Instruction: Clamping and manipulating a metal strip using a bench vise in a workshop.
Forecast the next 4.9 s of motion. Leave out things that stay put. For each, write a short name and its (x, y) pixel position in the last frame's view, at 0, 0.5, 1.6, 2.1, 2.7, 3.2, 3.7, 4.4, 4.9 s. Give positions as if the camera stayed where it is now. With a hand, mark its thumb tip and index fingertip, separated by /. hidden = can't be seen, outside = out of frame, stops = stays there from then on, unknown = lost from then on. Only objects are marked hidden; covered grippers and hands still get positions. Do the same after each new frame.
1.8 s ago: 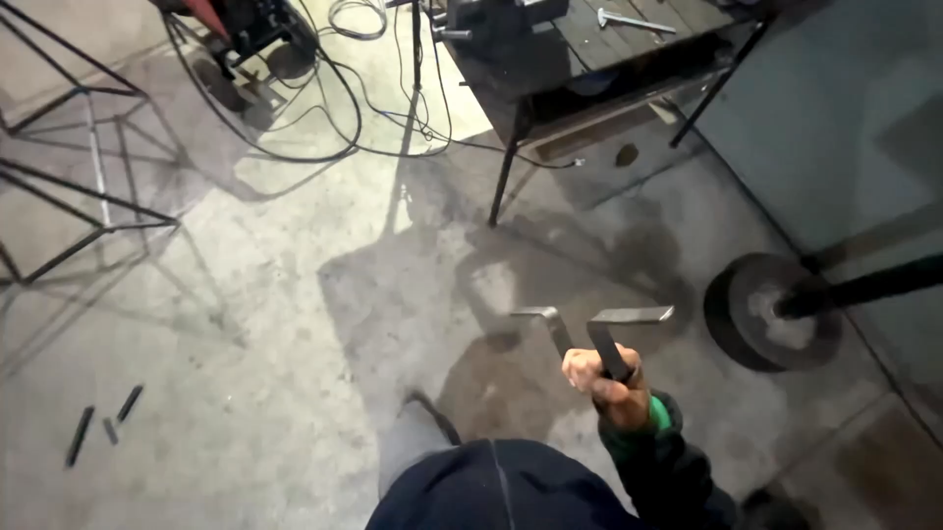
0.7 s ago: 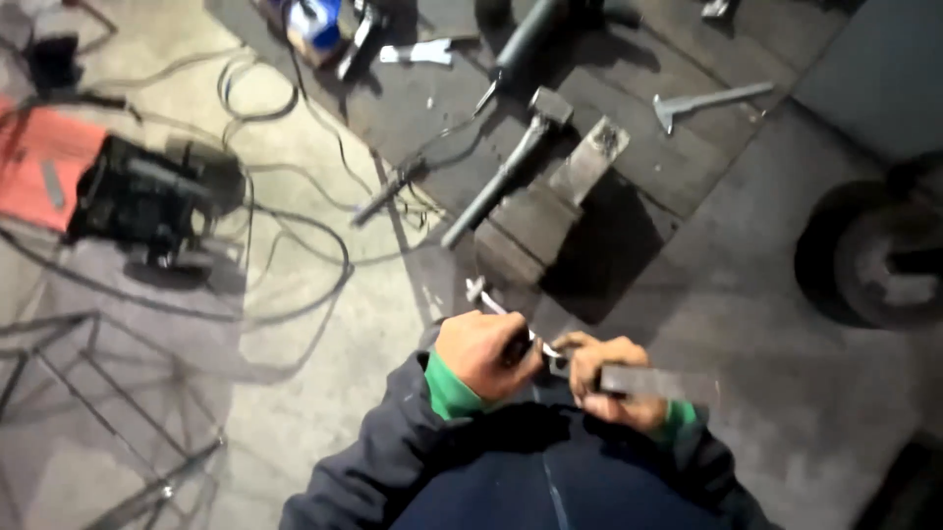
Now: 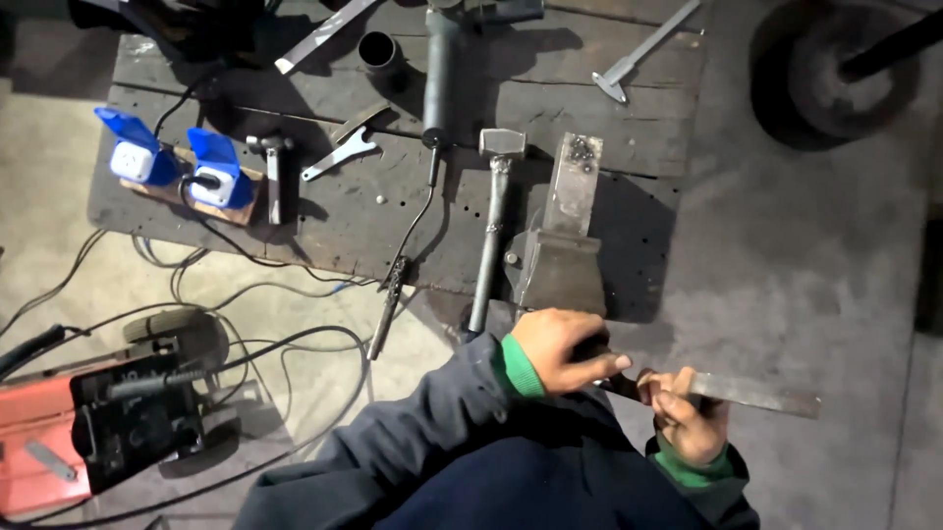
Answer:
bent flat metal strip: (675, 389) (662, 358) (633, 292) (601, 273) (596, 260) (626, 271) (631, 274) (627, 282) (616, 262)
steel vise handle rod: (607, 384) (607, 384) (425, 288) (504, 299) (526, 297) (524, 273) (495, 245) (540, 207) (571, 253)
left hand: (620, 362)/(591, 342) (502, 315)/(495, 309) (389, 280)/(384, 271) (564, 303)/(560, 307) (582, 297)/(584, 302) (509, 276)/(513, 259) (492, 282)/(476, 262) (566, 297)/(578, 276) (574, 332)/(586, 282)
right hand: (670, 393)/(684, 409) (679, 357)/(694, 377) (658, 289)/(653, 305) (612, 259)/(600, 275) (597, 252)/(591, 265) (627, 269)/(620, 280) (642, 275)/(631, 288) (633, 278)/(624, 289) (627, 244)/(616, 264)

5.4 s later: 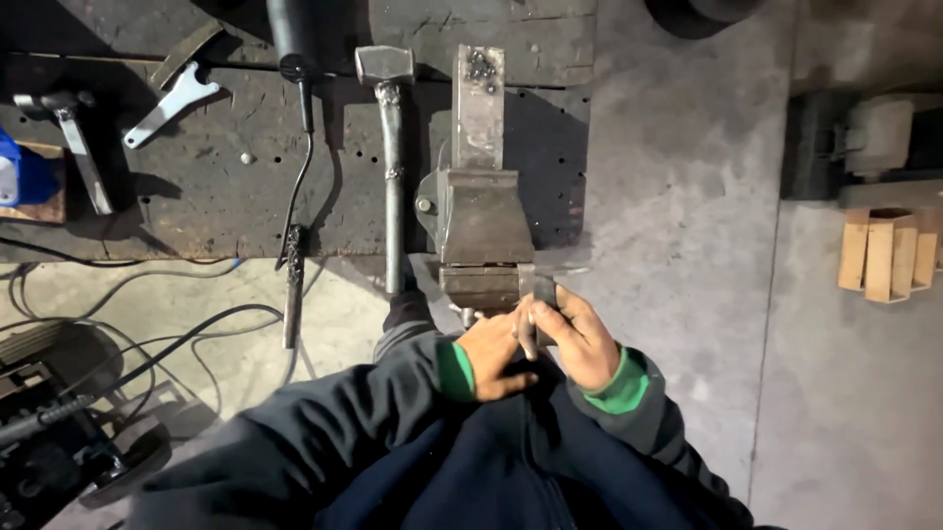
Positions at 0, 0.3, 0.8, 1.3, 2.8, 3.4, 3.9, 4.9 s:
bent flat metal strip: (536, 309) (532, 310) (473, 348) (398, 375) (468, 389) (480, 350) (479, 374) (494, 379)
steel vise handle rod: (479, 319) (462, 311) (435, 339) (400, 359) (400, 359) (400, 359) hidden hidden
left hand: (530, 383)/(538, 332) (537, 336)/(535, 305) (507, 300)/(501, 290) (440, 412)/(392, 379) (424, 450)/(421, 450) (499, 403)/(481, 414) (477, 420)/(495, 405) (490, 384)/(463, 396)
right hand: (541, 305)/(527, 320) (538, 312)/(525, 327) (455, 400)/(469, 385) (503, 312)/(496, 289) (447, 270)/(370, 254) (441, 264)/(361, 243) (448, 281)/(368, 258) (456, 296)/(381, 268)

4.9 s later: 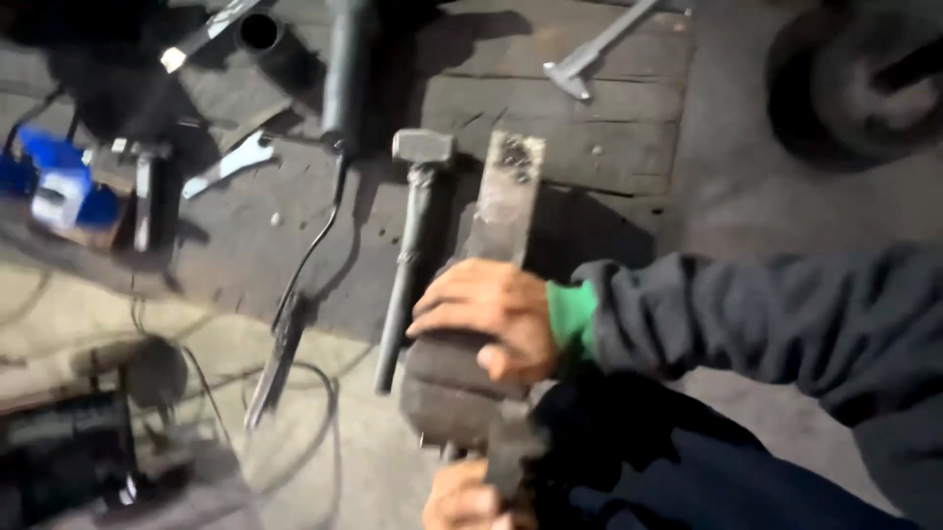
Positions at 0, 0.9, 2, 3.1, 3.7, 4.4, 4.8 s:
bent flat metal strip: (511, 456) (525, 323) (555, 296) (593, 305) (564, 320) (576, 320) (577, 314)
steel vise handle rod: hidden (472, 343) (504, 330) (517, 368) stops
left hand: (508, 461)/(476, 466) (512, 344)/(527, 362) (572, 331)/(568, 352) (531, 366)/(549, 358) (452, 306)/(449, 262) (487, 337)/(482, 313) (459, 352)/(456, 335)
right hand: (480, 359)/(423, 318) (539, 340)/(526, 362) (572, 359)/(553, 353) (643, 293)/(618, 295) (565, 335)/(578, 322) (587, 338)/(601, 311) (583, 335)/(604, 308)

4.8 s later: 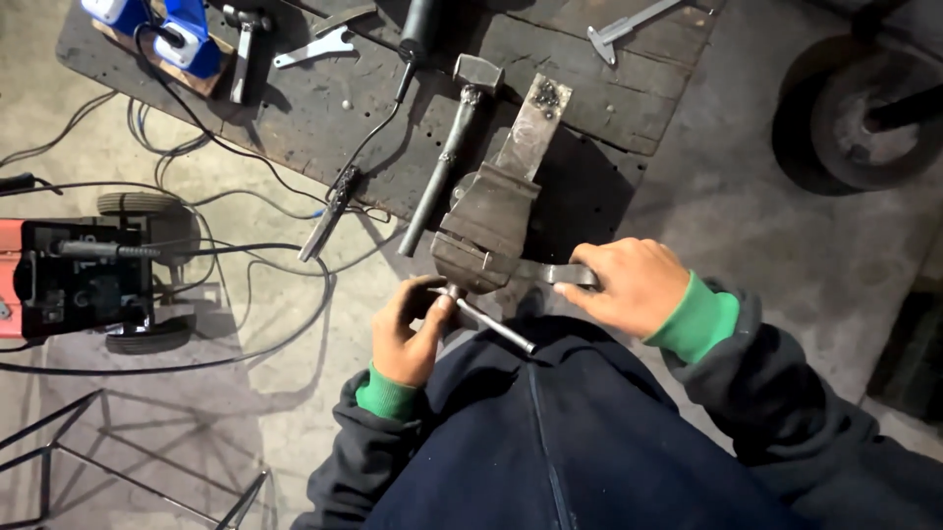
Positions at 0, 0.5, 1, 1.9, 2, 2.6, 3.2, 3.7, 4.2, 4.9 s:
bent flat metal strip: (560, 274) (553, 262) (593, 199) (585, 166) (590, 164) (582, 161) (572, 154) (570, 148) (550, 91) outside
steel vise handle rod: (489, 321) (489, 321) (489, 321) (461, 218) (463, 218) (482, 231) (404, 214) (479, 242) outside outside
left hand: (446, 301)/(445, 284) (431, 285)/(434, 270) (427, 212)/(429, 197) (510, 309)/(531, 267) (517, 311)/(536, 271) (562, 306)/(552, 285) (358, 197)/(366, 209) (549, 263)/(545, 260) (459, 134)/(459, 120) (519, 8)/outside
right hand: (563, 294)/(586, 270) (542, 273)/(566, 263) (550, 194)/(561, 201) (532, 176)/(545, 182) (539, 176)/(554, 184) (527, 166)/(545, 167) (519, 145)/(532, 146) (518, 141)/(537, 144) (538, 62)/(540, 74) outside

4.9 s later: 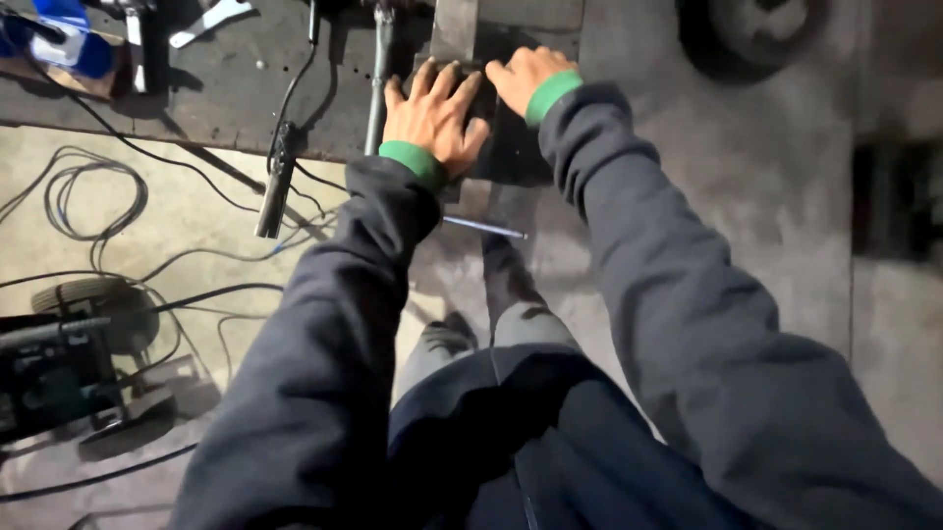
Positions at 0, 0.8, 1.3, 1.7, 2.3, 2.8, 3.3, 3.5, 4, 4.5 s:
bent flat metal strip: (516, 91) hidden hidden hidden hidden (468, 31) (480, 99) (488, 109) (506, 111) (513, 103)
steel vise handle rod: (480, 227) (480, 227) (480, 227) (480, 227) (480, 227) (480, 227) (480, 227) (480, 227) (428, 163) (397, 151)
left hand: (482, 125)/(475, 69) outside outside outside outside (393, 27)/(386, 5) (341, 210)/(343, 202) (439, 233)/(445, 226) (398, 178)/(437, 172) (350, 158)/(414, 188)

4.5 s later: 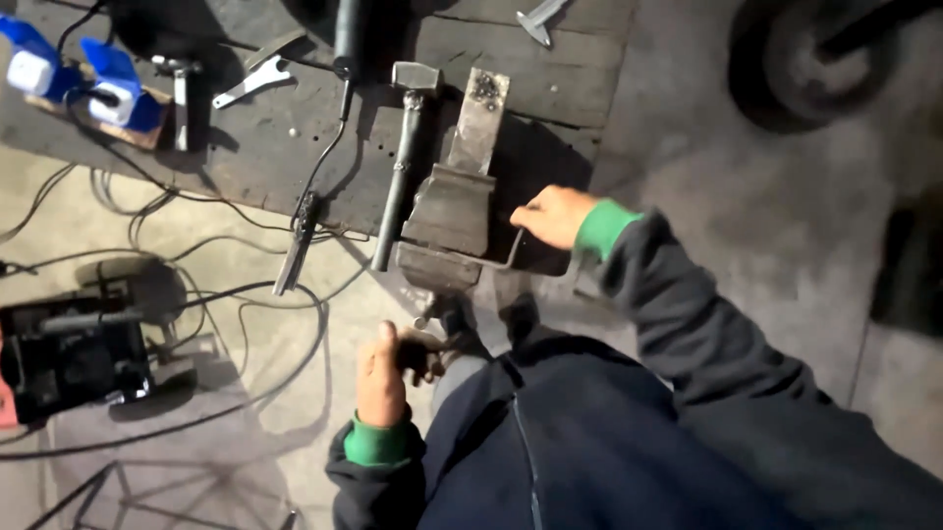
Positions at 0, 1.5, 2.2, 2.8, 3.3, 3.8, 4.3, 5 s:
bent flat metal strip: (548, 236) (640, 221) (586, 187) (566, 178) (556, 187) (556, 184) (551, 184) (636, 248)
steel vise handle rod: (423, 321) (494, 314) (494, 314) (494, 314) (494, 314) (494, 314) (494, 314) hidden
left hand: (375, 322)/(438, 344) (497, 256)/(500, 236) (466, 253)/(458, 241) (454, 253)/(447, 238) (450, 261)/(440, 246) (456, 258)/(443, 241) (452, 258)/(437, 239) (527, 287)/(520, 235)
right hand: (519, 213)/(529, 215) (629, 159)/(602, 207) (669, 159)/(603, 148) (635, 207)/(587, 163) (592, 266)/(577, 168) (577, 256)/(583, 187) (599, 254)/(581, 188) (585, 266)/(580, 245)

